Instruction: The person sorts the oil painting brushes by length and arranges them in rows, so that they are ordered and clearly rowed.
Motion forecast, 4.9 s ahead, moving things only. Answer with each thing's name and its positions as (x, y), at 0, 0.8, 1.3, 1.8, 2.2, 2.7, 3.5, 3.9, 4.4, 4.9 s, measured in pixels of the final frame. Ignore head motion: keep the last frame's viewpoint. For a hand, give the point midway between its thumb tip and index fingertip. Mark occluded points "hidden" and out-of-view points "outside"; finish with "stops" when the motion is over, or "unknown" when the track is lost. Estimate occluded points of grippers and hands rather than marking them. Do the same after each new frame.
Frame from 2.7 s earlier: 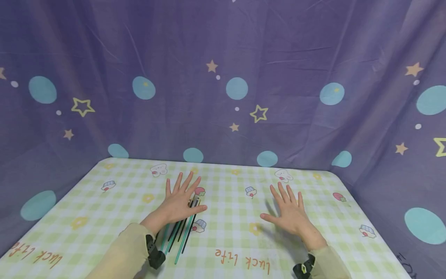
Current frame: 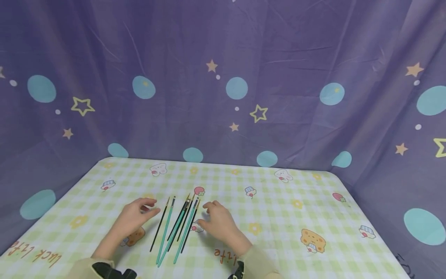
thin black paintbrush: (190, 227) (190, 227) (192, 225) (193, 225) (200, 222) (202, 220) (217, 204) (225, 196) (229, 192) (231, 189)
left hand: (154, 206) (160, 213) (163, 214) (159, 215) stops
right hand: (195, 214) (191, 213) (191, 211) (190, 212) (194, 212) (196, 212) (211, 196) (219, 188) (223, 184) (226, 182)

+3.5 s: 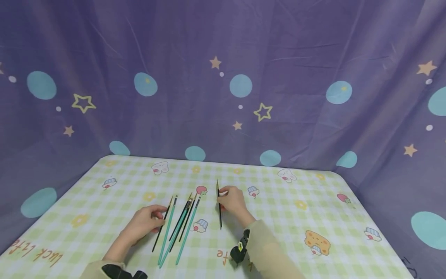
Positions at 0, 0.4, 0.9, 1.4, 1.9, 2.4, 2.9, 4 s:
thin black paintbrush: (220, 204) (228, 196) (232, 192) (234, 189) stops
right hand: (213, 196) (222, 188) (226, 184) (228, 181) (229, 181) (229, 182) (229, 181) (203, 199)

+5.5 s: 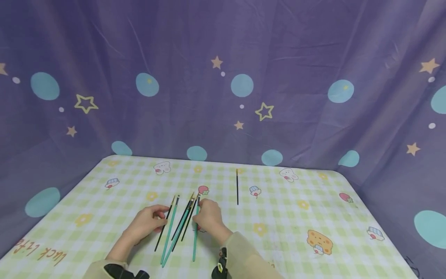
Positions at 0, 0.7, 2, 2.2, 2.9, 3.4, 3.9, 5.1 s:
long teal paintbrush: (197, 228) (200, 227) (230, 235) (235, 236) (242, 242) (241, 243) (241, 243) (241, 237)
right hand: (192, 211) (194, 209) (223, 215) (229, 217) (235, 225) (234, 227) (233, 228) (223, 219)

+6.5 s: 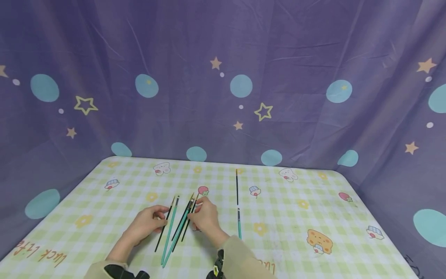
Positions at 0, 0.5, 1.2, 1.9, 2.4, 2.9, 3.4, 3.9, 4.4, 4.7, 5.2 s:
thin black paintbrush: (190, 218) (190, 218) (193, 221) (199, 216) (213, 201) (227, 192) (238, 187) (240, 187) stops
right hand: (187, 209) (189, 211) (188, 217) (194, 205) (208, 195) (223, 187) (233, 182) (235, 183) stops

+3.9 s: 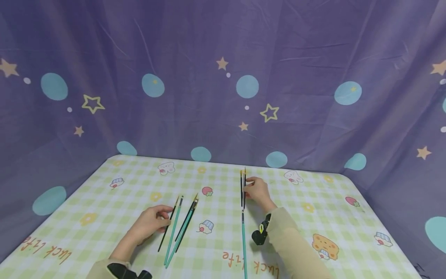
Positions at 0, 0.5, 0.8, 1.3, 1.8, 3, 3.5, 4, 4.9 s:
right hand: (239, 184) (240, 185) (240, 185) (240, 185) (240, 183) (200, 204) (187, 212) (188, 213) (187, 221)

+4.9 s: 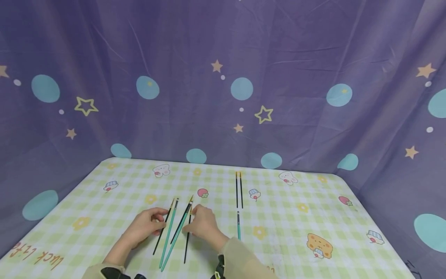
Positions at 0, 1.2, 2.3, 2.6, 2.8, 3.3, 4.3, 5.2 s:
thin black paintbrush: (188, 235) (194, 231) (225, 204) (233, 197) (238, 193) (246, 189) stops
right hand: (182, 223) (187, 222) (219, 199) (228, 192) (233, 187) (241, 185) (241, 188) (242, 188)

